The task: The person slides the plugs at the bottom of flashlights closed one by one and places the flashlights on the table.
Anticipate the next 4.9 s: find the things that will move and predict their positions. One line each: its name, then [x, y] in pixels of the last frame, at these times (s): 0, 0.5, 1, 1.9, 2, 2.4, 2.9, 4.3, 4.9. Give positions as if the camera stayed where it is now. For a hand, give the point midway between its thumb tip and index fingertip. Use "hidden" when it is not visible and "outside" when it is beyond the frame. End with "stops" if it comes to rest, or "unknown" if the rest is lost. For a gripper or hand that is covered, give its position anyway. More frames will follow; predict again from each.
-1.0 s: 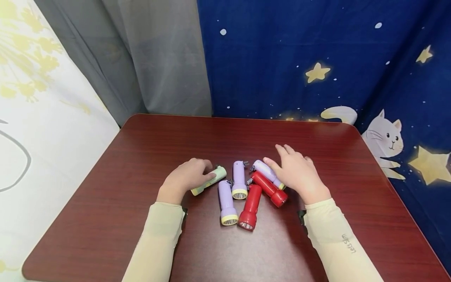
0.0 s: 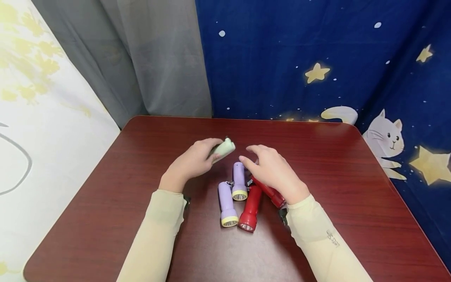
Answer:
pale green flashlight: [220, 152] [239, 133] [243, 131] [243, 133] stops
left hand: [219, 150] [236, 131] [240, 130] [242, 136] [243, 137] [243, 138] [244, 139] [242, 138] [240, 134]
right hand: [240, 154] [238, 130] [241, 129] [244, 126] [244, 126] [246, 125] [247, 125] [245, 129] [240, 132]

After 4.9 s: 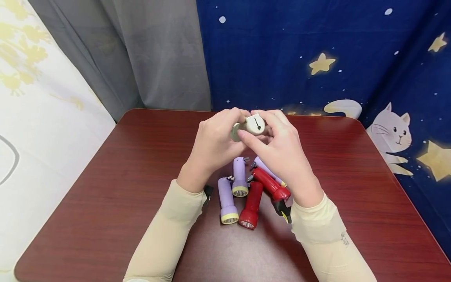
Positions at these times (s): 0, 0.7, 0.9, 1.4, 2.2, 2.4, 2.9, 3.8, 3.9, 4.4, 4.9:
pale green flashlight: [248, 127] [247, 126] [248, 125] [248, 130] [247, 134] [246, 133] [221, 130] [175, 118] stops
left hand: [243, 127] [247, 125] [249, 120] [248, 123] [248, 121] [247, 121] [222, 119] [168, 107] [167, 107] [165, 106] [170, 95]
right hand: [242, 125] [253, 115] [251, 117] [250, 119] [249, 119] [248, 120] [237, 136] [243, 194] [246, 198] [248, 208] [247, 209]

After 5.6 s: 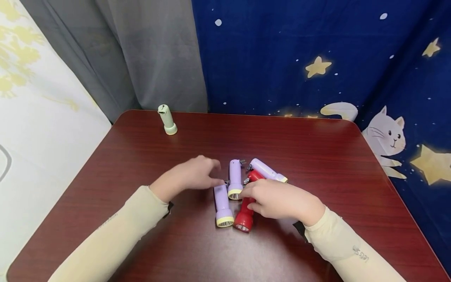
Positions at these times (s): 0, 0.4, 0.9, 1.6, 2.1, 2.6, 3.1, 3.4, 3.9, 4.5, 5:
purple flashlight: [223, 204] [223, 204] [222, 203] [222, 203] [216, 179] [228, 155] [242, 146] [252, 137] [249, 140] [246, 141] [249, 144]
left hand: [218, 176] [220, 182] [219, 185] [221, 183] [213, 154] [226, 128] [228, 115] [237, 133] [249, 140] [248, 138] [252, 144]
right hand: [240, 205] [235, 190] [230, 188] [229, 188] [226, 179] [227, 143] [239, 140] [245, 137] [245, 142] [254, 137] [250, 143]

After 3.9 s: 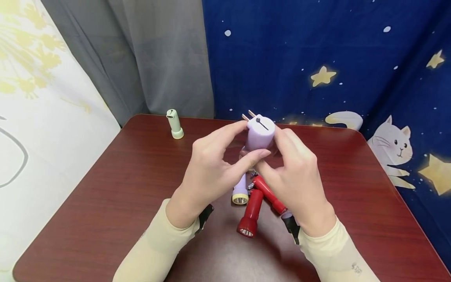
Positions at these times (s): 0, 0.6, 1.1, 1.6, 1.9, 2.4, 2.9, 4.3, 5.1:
purple flashlight: [258, 139] [255, 140] [257, 143] [255, 146] [256, 147] [256, 150] [256, 150] [254, 146] [251, 149]
left hand: [257, 141] [255, 139] [259, 145] [260, 146] [260, 147] [261, 150] [260, 149] [258, 147] [254, 143]
right hand: [252, 144] [262, 139] [258, 144] [259, 144] [259, 145] [260, 149] [262, 151] [258, 152] [251, 147]

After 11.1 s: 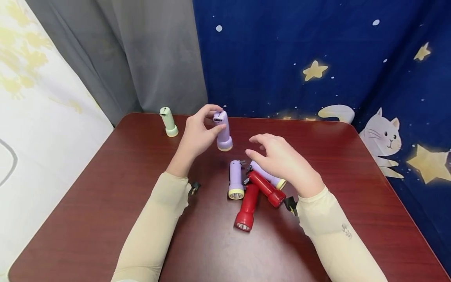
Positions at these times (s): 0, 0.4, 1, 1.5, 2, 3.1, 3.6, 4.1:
purple flashlight: [223, 131] [199, 120] [193, 120] stops
purple flashlight: [268, 175] [268, 175] [267, 172] [268, 170] [267, 153] [251, 136] [246, 140] [245, 140]
left hand: [218, 117] [196, 109] [189, 111] [185, 110] [188, 115] [254, 131] [249, 132] [250, 137]
right hand: [245, 148] [249, 161] [254, 167] [256, 166] [256, 144] [254, 133] [248, 134] [248, 136]

